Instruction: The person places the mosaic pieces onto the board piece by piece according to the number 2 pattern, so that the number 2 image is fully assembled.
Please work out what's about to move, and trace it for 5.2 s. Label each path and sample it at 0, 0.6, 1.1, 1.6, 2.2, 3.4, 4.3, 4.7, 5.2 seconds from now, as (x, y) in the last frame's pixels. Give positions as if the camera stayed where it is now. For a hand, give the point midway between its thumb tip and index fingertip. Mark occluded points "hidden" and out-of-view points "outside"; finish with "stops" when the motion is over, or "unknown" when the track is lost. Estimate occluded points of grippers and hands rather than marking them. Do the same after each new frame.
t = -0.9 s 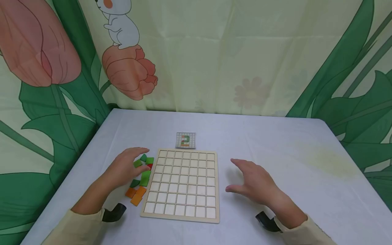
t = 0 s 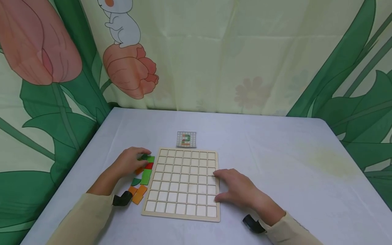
light green square tile: (151, 159) (151, 159) (153, 157) (165, 158) (175, 161) (178, 161) stops
left hand: (151, 158) (151, 160) (153, 158) (166, 159) (174, 161) (180, 160) (176, 158) (171, 161) (160, 164)

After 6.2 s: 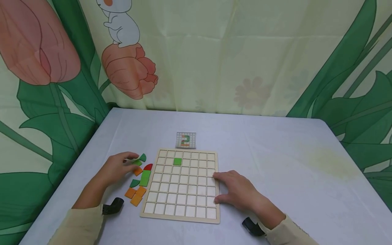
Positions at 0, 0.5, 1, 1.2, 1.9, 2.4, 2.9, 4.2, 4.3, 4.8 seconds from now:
light green square tile: (138, 163) (138, 162) (137, 162) (136, 162) (136, 161) (137, 159) (152, 158) (179, 162) (180, 162) (185, 162)
left hand: (140, 163) (139, 163) (138, 163) (138, 162) (137, 162) (138, 161) (152, 158) (181, 162) (182, 162) (187, 163)

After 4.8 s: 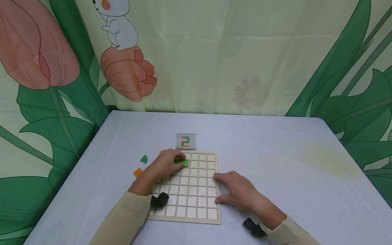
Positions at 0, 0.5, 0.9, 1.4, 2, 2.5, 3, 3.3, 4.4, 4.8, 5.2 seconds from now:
left hand: (187, 164) (189, 164) (189, 164) (188, 164) (184, 162) (174, 161) (159, 161) (153, 161) (147, 160) stops

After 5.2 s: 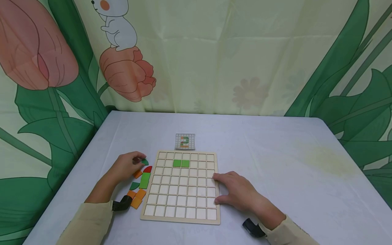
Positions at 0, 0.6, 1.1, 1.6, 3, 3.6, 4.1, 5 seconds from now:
dark green quarter-circle tile: (145, 162) (144, 162) (149, 159) (155, 159) (180, 162) (186, 162) (190, 163) (194, 165)
left hand: (146, 163) (145, 163) (149, 160) (157, 159) (181, 163) (188, 163) (192, 164) (197, 165)

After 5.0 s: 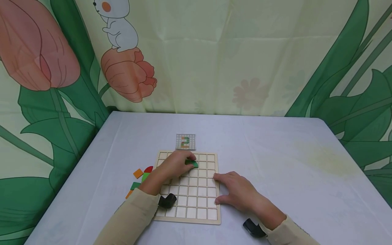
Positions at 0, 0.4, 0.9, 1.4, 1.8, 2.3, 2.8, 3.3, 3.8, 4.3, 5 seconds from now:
left hand: (197, 165) (197, 165) (197, 166) (193, 165) (184, 163) (169, 164) (157, 163) (147, 166) (148, 168) (149, 169) (147, 176)

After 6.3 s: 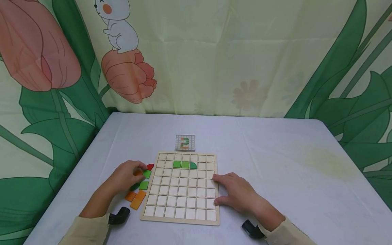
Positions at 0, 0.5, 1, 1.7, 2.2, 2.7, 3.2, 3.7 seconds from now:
light green square tile: (147, 174) (147, 174) (148, 173) (162, 174) (174, 174) (182, 175) (187, 176) (191, 175)
left hand: (147, 176) (148, 176) (148, 175) (162, 176) (174, 176) (182, 176) (188, 177) (192, 176)

